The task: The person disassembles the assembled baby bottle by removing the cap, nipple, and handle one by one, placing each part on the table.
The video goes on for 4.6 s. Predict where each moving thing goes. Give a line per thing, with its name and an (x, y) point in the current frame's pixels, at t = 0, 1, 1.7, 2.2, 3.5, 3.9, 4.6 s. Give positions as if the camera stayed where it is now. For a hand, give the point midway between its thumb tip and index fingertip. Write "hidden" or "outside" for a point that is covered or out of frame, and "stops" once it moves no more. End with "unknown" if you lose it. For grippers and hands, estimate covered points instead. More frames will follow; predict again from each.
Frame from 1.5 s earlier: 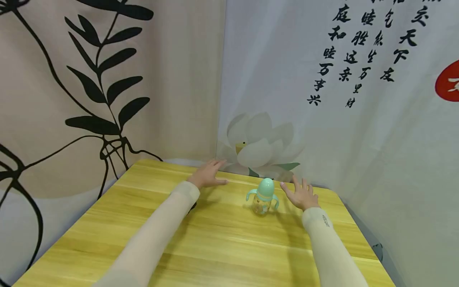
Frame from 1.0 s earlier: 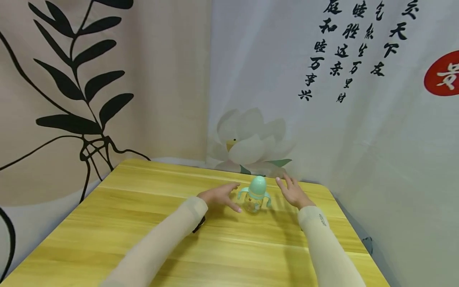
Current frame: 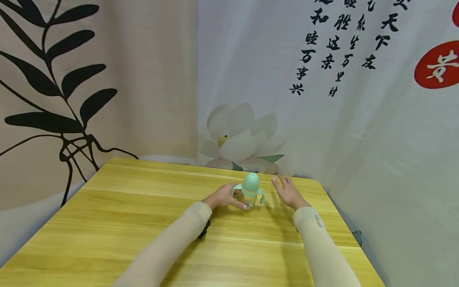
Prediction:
clear baby bottle body: (247, 200) (227, 184) (214, 184) (215, 187) (222, 189) (219, 186) (211, 181)
mint green bottle cap: (251, 183) (237, 165) (228, 168) (231, 173) (233, 169) (239, 166) (256, 186)
nipple with yellow collar and straw: (250, 192) (234, 173) (224, 174) (228, 178) (233, 172) (231, 170) (223, 165)
mint green bottle handle ring: (249, 195) (232, 175) (222, 176) (225, 180) (228, 177) (227, 175) (219, 170)
left hand: (242, 198) (222, 186) (213, 183) (212, 189) (216, 191) (214, 189) (207, 186)

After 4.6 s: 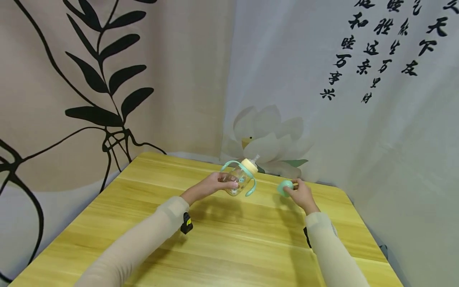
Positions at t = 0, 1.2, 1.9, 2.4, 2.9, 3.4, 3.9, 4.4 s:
mint green bottle cap: (285, 188) (284, 196) (282, 201) stops
right hand: (283, 184) (285, 194) (268, 173) (253, 171) (251, 170) (250, 169) (249, 169) (248, 173)

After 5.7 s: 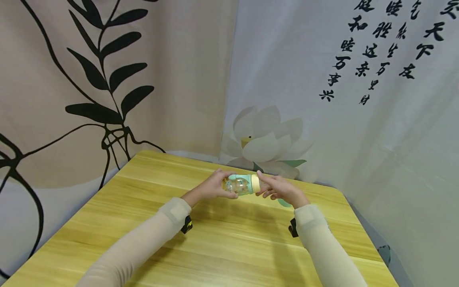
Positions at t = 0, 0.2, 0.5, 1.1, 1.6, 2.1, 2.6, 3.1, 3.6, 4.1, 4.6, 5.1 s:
clear baby bottle body: (237, 186) (235, 187) (233, 188) (229, 186) (232, 178) (239, 185) (238, 186) (236, 184) (235, 184) stops
nipple with yellow collar and straw: (255, 183) (255, 187) (253, 187) (249, 178) (252, 172) (258, 182) (257, 183) (254, 174) (253, 172) (258, 166) (275, 154) (268, 172)
mint green bottle handle ring: (249, 184) (248, 187) (246, 188) (243, 181) (246, 175) (251, 183) (250, 184) (248, 177) (246, 176) (246, 175) (244, 178) (243, 177)
right hand: (253, 181) (250, 184) (248, 183) (243, 178) (256, 165) (255, 177) (253, 180) (253, 172) (251, 176) (258, 171) (273, 156) (267, 173)

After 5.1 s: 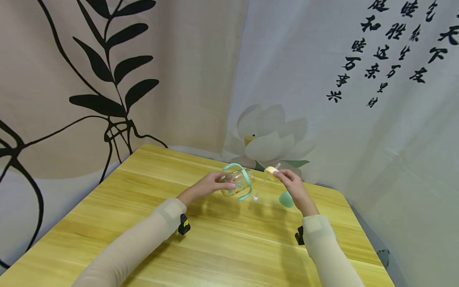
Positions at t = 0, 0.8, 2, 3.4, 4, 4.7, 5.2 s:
clear baby bottle body: (235, 183) (235, 183) (235, 184) (237, 169) (237, 168) (233, 165) (233, 164)
nipple with yellow collar and straw: (272, 172) (273, 181) (270, 188) (266, 183) stops
mint green bottle handle ring: (246, 176) (246, 178) (245, 180) (246, 161) (246, 160) (244, 156) (245, 155)
left hand: (230, 181) (230, 182) (230, 184) (232, 168) (231, 166) stops
right hand: (270, 173) (270, 181) (273, 186) (249, 170) (242, 179) (242, 174) (244, 171)

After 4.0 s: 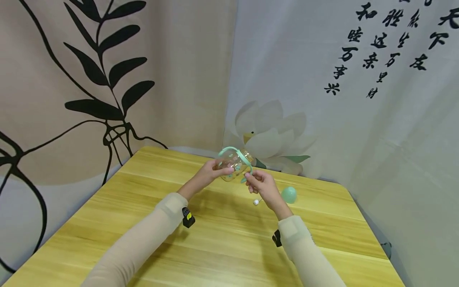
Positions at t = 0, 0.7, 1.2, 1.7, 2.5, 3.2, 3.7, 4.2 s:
clear baby bottle body: (235, 166) (231, 163) (231, 162) (232, 162) (222, 162) stops
mint green bottle handle ring: (244, 158) (241, 154) (242, 153) (249, 155) (260, 158) (243, 174) (241, 178) (241, 180)
left hand: (229, 165) (224, 165) (225, 165) (224, 166) (215, 168) stops

